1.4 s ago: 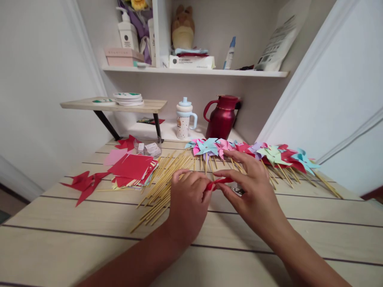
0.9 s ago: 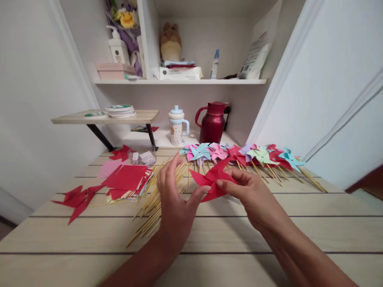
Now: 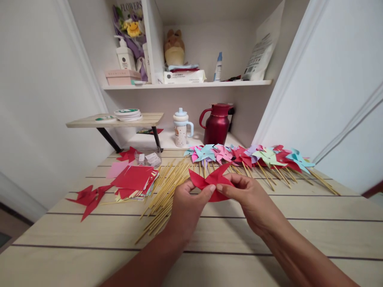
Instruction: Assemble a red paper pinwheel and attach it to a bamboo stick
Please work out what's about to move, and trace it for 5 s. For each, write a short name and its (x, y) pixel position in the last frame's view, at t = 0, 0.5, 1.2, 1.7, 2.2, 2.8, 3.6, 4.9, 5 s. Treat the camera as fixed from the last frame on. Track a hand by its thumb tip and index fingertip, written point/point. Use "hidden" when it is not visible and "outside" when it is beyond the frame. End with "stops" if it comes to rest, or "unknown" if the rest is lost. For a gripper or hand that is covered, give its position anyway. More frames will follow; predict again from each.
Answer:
red paper pinwheel: (212, 183) (204, 184) (204, 185) (207, 187) (207, 185) (205, 186) stops
right hand: (215, 184)/(216, 184) (222, 175)/(221, 165) (222, 185)/(220, 184) (221, 193)/(215, 192) (220, 191)/(217, 192) (217, 198)/(208, 205) (220, 190)/(218, 193) (217, 191)/(218, 197) (217, 191)/(219, 198)

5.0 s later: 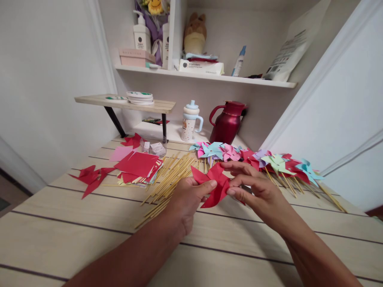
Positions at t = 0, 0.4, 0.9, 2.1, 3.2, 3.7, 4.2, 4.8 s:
red paper pinwheel: (215, 183) (217, 185) (220, 187) (223, 182) (224, 180) (223, 182) (221, 183) (221, 184)
left hand: (221, 180)/(219, 183) (226, 182)/(220, 187) (227, 186)/(224, 187) (224, 184)/(222, 184) (225, 181)/(222, 185) (227, 181)/(224, 180) (222, 182)/(222, 181) (225, 183)/(224, 184)
right hand: (228, 188)/(228, 195) (227, 191)/(231, 199) (229, 194)/(235, 201) (229, 187)/(230, 194) (228, 180)/(239, 190) (226, 182)/(237, 192) (223, 186)/(235, 195) (222, 183)/(233, 195)

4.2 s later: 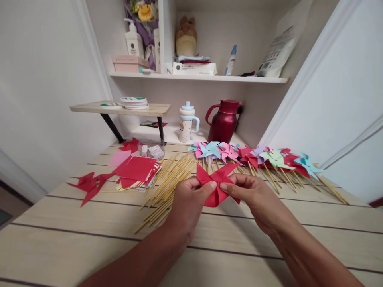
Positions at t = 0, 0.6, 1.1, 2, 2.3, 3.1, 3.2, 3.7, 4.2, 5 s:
left hand: (219, 181)/(219, 181) (221, 183)/(221, 183) (221, 184)/(217, 179) (219, 184)/(217, 183) (220, 185)/(217, 185) (212, 180)/(211, 179) (213, 181)/(212, 182) (216, 183)/(214, 181) (221, 184)/(217, 180) (212, 181)/(211, 186)
right hand: (219, 185)/(232, 194) (218, 183)/(230, 194) (221, 182)/(229, 191) (221, 183)/(229, 194) (221, 183)/(229, 194) (224, 175)/(221, 182) (219, 182)/(219, 183) (219, 185)/(222, 192) (221, 183)/(225, 191) (225, 177)/(224, 180)

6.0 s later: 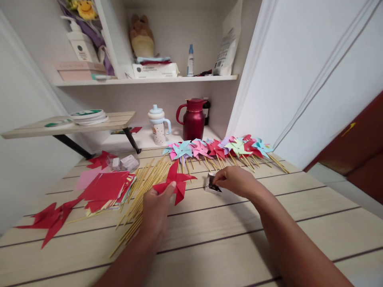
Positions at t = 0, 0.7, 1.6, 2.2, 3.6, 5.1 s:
small metal thumbtack: hidden hidden hidden (212, 183) (197, 206) (197, 207)
right hand: (219, 183)/(215, 187) (216, 185)/(213, 189) (216, 186)/(213, 188) (217, 184)/(215, 188) (198, 203)/(199, 208) (199, 194)/(199, 195)

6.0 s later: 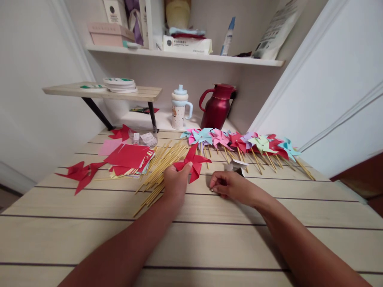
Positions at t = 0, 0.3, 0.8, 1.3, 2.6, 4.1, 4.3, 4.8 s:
red paper pinwheel: (192, 163) (191, 162) (192, 161) (193, 160) (194, 163) (207, 172) (208, 172) (210, 172)
left hand: (193, 163)/(191, 167) (191, 163)/(190, 169) (192, 163)/(190, 168) (192, 163)/(191, 166) (195, 163)/(194, 164) (208, 171)/(207, 169) stops
right hand: (216, 190)/(215, 189) (219, 187)/(218, 187) (214, 192)/(214, 190) (215, 191)/(215, 195) (216, 166)/(216, 168) (213, 173)/(211, 165) (212, 174)/(209, 172) (212, 173)/(210, 174)

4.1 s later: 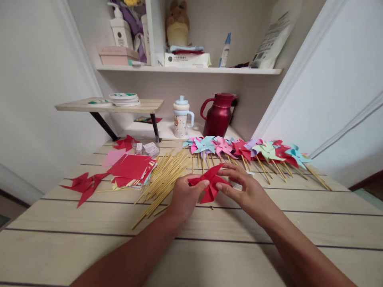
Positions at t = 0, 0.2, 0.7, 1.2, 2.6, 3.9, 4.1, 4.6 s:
red paper pinwheel: (210, 183) (212, 182) (214, 183) (213, 180) (198, 172) (194, 169) (193, 169) (204, 174)
small metal thumbtack: (212, 208) (212, 208) (212, 208) (212, 208) (212, 208) (208, 208) (208, 199) (216, 183)
left hand: (211, 181)/(210, 180) (211, 182)/(211, 181) (213, 182)/(211, 181) (219, 189)/(215, 181) (197, 172)/(197, 172) (193, 169)/(189, 168) (193, 169)/(190, 169) (202, 174)/(202, 177)
right hand: (216, 183)/(215, 175) (215, 185)/(213, 183) (215, 184)/(214, 185) (216, 182)/(218, 185) (221, 178)/(222, 173) (212, 207)/(212, 212) (210, 197)/(212, 202) (215, 183)/(215, 185)

